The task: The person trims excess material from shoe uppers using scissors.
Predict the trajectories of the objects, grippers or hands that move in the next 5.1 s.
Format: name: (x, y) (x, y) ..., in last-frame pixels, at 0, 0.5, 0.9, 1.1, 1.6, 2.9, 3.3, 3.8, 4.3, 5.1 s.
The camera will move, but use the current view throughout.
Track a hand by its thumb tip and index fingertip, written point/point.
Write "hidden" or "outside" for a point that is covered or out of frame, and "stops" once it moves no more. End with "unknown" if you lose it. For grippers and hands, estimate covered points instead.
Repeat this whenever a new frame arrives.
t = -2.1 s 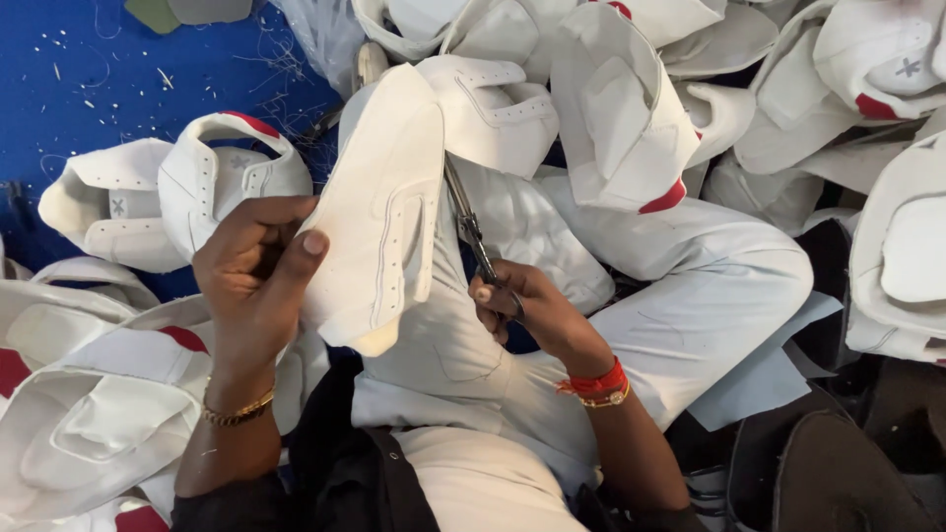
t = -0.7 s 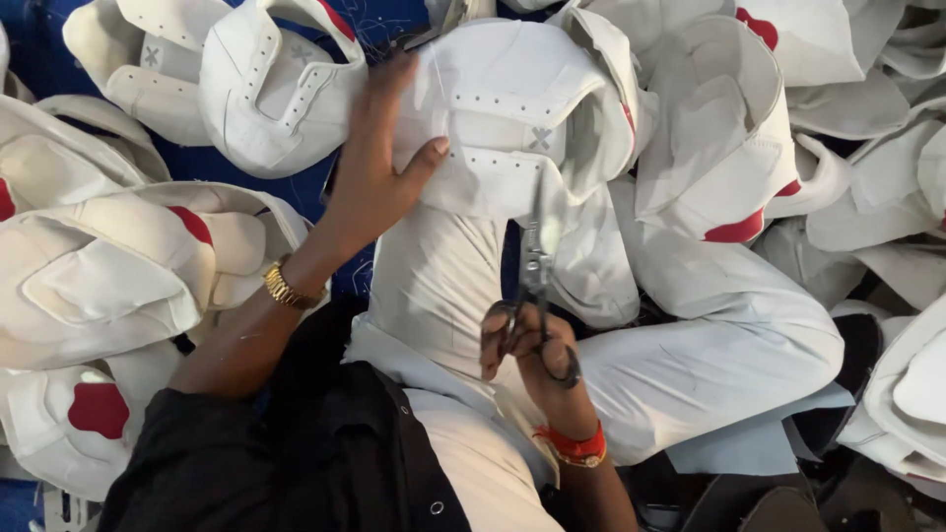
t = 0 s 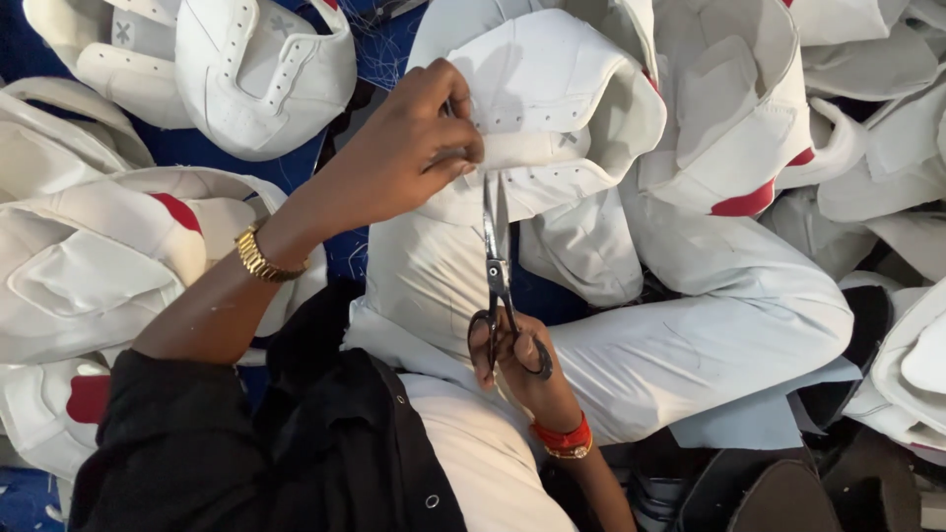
black-handled metal scissors: (497, 272) (486, 265) (492, 270) (485, 263) (484, 241) (559, 214) (558, 216) (554, 217) (550, 213) (553, 221)
white shoe upper with red heel patch: (540, 118) (540, 114) (552, 128) (541, 139) (537, 117) (536, 120) (537, 124) stops
left hand: (468, 171)/(474, 162) (470, 163)/(467, 162) (472, 153)/(468, 148) (472, 148)/(463, 144) (460, 114)/(452, 107) (492, 130)/(461, 41) (523, 135)/(521, 62) (518, 136)/(521, 66) stops
right hand: (532, 339)/(476, 336) (525, 329)/(474, 342) (524, 324)/(472, 329) (524, 311)/(466, 321) (524, 301)/(469, 320) (598, 286)/(526, 292) (596, 284)/(532, 296) (595, 284)/(530, 303) (582, 284)/(529, 295) (591, 295)/(527, 304)

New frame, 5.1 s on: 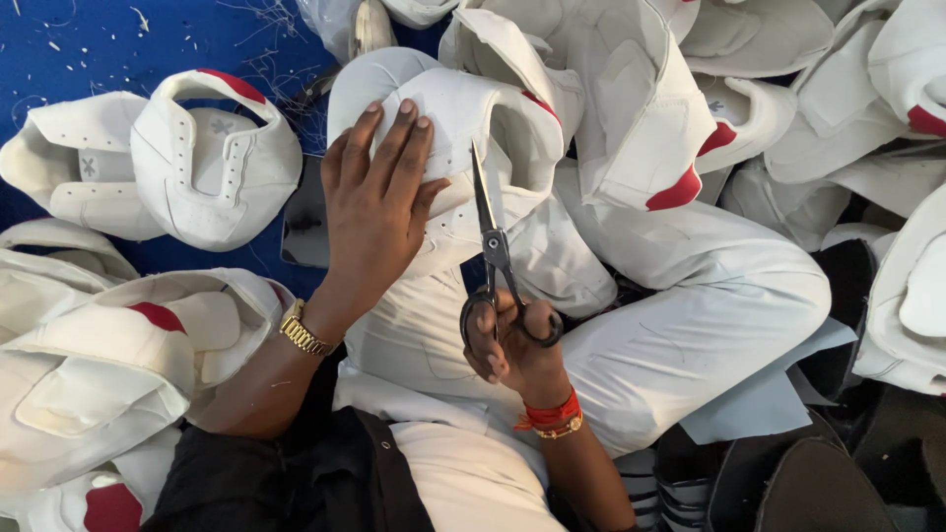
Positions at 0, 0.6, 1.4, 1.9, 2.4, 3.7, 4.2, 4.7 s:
black-handled metal scissors: (495, 247) (502, 250) (517, 236) (536, 262) (551, 243) (532, 274) stops
white shoe upper with red heel patch: (458, 167) (458, 170) (448, 174) (436, 161) (464, 180) (438, 195) (425, 214) (427, 215)
left hand: (445, 181)/(424, 123) (445, 183)/(424, 126) (417, 220)/(399, 159) (370, 212)/(367, 133) (401, 232)/(401, 149) (371, 243)/(381, 158) (364, 242)/(382, 166) (361, 245)/(380, 174)
right hand: (546, 307)/(491, 329) (532, 316)/(487, 327) (482, 290)/(485, 287) (496, 310)/(530, 282) (528, 282)/(574, 281) (523, 312)/(565, 297) (542, 310)/(560, 298) (540, 313)/(559, 297)

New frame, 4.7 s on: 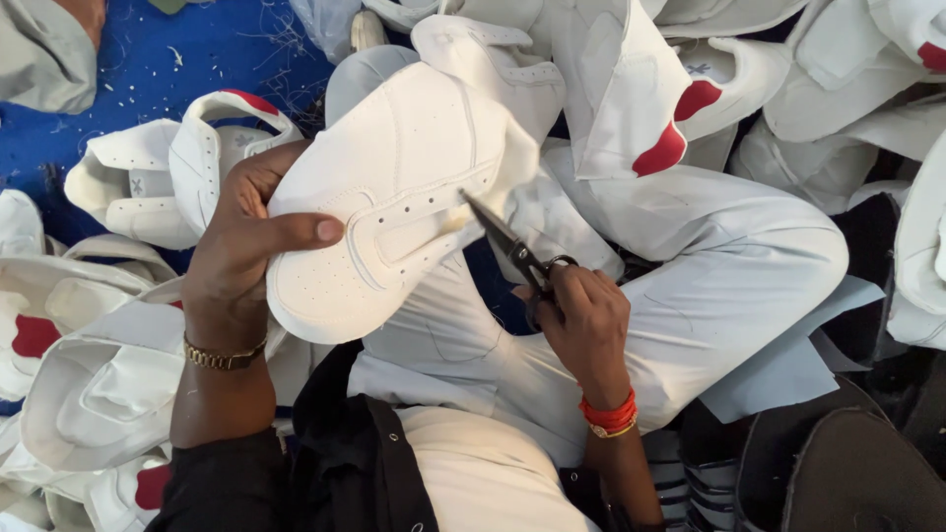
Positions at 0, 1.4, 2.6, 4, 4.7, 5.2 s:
black-handled metal scissors: (522, 256) (533, 250) (548, 240) (482, 295) (465, 295) (452, 296)
white shoe upper with red heel patch: (396, 199) (412, 195) (370, 142) (453, 130) (396, 163) (446, 166)
left hand: (329, 229)/(351, 164) (332, 240)/(355, 175) (386, 248)/(420, 205) (414, 216)/(417, 210) (418, 211)/(423, 196) (396, 214)/(388, 208)
right hand: (541, 297)/(555, 279) (511, 299)/(552, 282) (540, 294)/(542, 277) (513, 338)/(491, 361) (593, 310)/(555, 317) (492, 344)/(463, 363)

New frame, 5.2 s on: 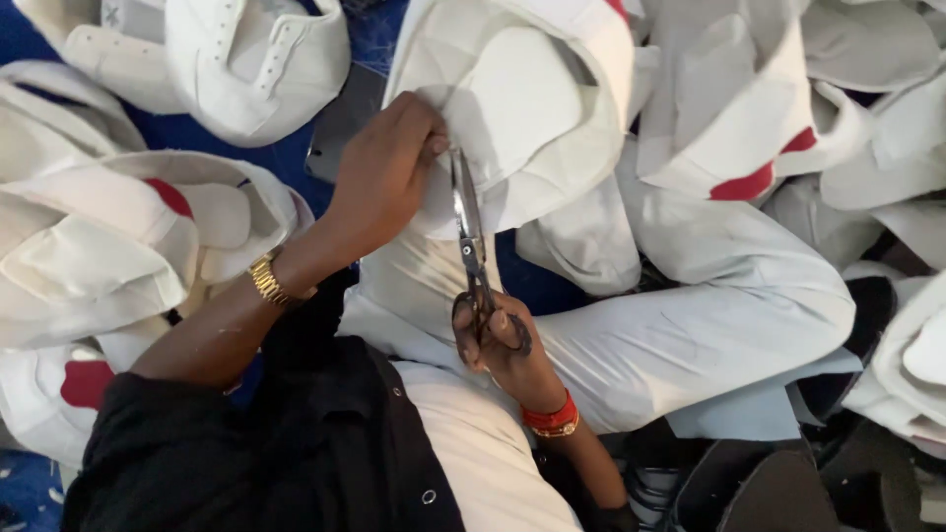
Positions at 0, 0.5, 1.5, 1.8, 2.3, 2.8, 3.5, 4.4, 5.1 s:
black-handled metal scissors: (471, 251) (470, 246) (469, 249) (532, 245) (552, 221) (558, 221) (504, 238) (584, 263) (561, 273)
white shoe upper with red heel patch: (510, 106) (500, 112) (506, 116) (494, 104) (522, 127) (507, 126) (520, 131) (519, 138) (544, 128)
left hand: (436, 142)/(432, 133) (433, 148)/(426, 142) (239, 42)/(234, 55) (418, 129)/(381, 82) (475, 174)/(470, 117) (492, 157)/(477, 115) (485, 151)/(477, 133) (472, 167)/(477, 166) (480, 168)/(469, 105)
right hand: (508, 313)/(462, 323) (492, 304)/(460, 316) (467, 313)/(463, 317) (513, 314)/(494, 298) (551, 272)/(519, 276) (544, 278)/(518, 276) (544, 310)/(487, 304) (536, 328)/(525, 310) (533, 317)/(536, 313)

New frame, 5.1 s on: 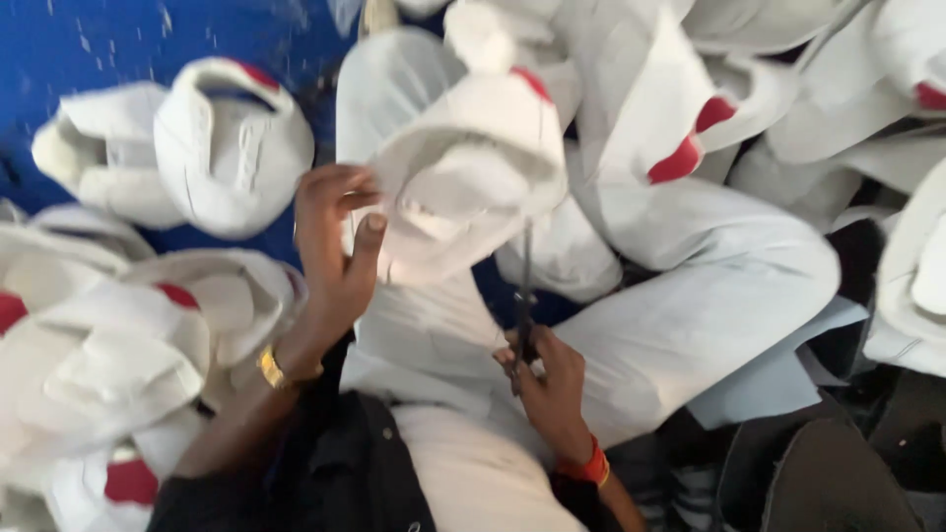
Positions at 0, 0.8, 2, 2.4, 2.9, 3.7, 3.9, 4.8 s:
black-handled metal scissors: (525, 300) (674, 289) (663, 278) (581, 275) (471, 282) (460, 286) (443, 291) (431, 275)
white shoe upper with red heel patch: (510, 44) (510, 44) (509, 24) (415, 98) (437, 143) (434, 136) (438, 138) (439, 144)
left hand: (402, 224)/(378, 175) outside outside (354, 174)/(380, 134) (413, 245)/(383, 206) (396, 183)/(385, 187) (392, 178)/(376, 180) (359, 180)/(361, 169)
right hand: (508, 348)/(510, 343) (621, 314)/(614, 303) (611, 302)/(602, 297) (546, 318)/(542, 309) (479, 351)/(455, 335) (481, 341)/(455, 349) (474, 341)/(446, 352) (469, 326)/(435, 347)

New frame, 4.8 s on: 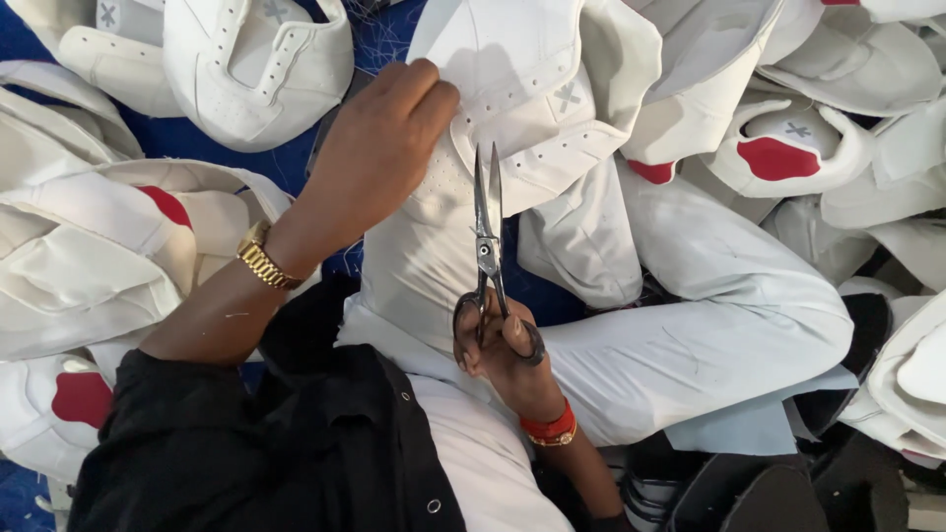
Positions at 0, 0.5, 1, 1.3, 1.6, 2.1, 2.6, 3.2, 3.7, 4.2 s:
black-handled metal scissors: (488, 251) (494, 255) (484, 253) (482, 251) (480, 245) (491, 250) (515, 234) (519, 233) (514, 232) (553, 237)
white shoe upper with red heel patch: (525, 100) (524, 104) (526, 103) (525, 104) (527, 103) (518, 95) (517, 93) (524, 92) (519, 86) (625, 47)
left hand: (437, 119)/(445, 109) (465, 147)/(466, 135) (456, 136)/(454, 115) (462, 136)/(452, 129) (455, 135)/(448, 126) (385, 86)/(380, 71) (476, 137)/(438, 39) (470, 123)/(445, 44) (413, 76)/(398, 35) (494, 157)/(530, 108)
right hand: (522, 321)/(467, 326) (523, 321)/(471, 324) (511, 319)/(465, 325) (509, 316)/(463, 322) (512, 305)/(466, 319) (486, 322)/(464, 318) (490, 287)/(487, 287) (488, 282)/(486, 283) (485, 281)/(484, 280) (511, 280)/(505, 280)

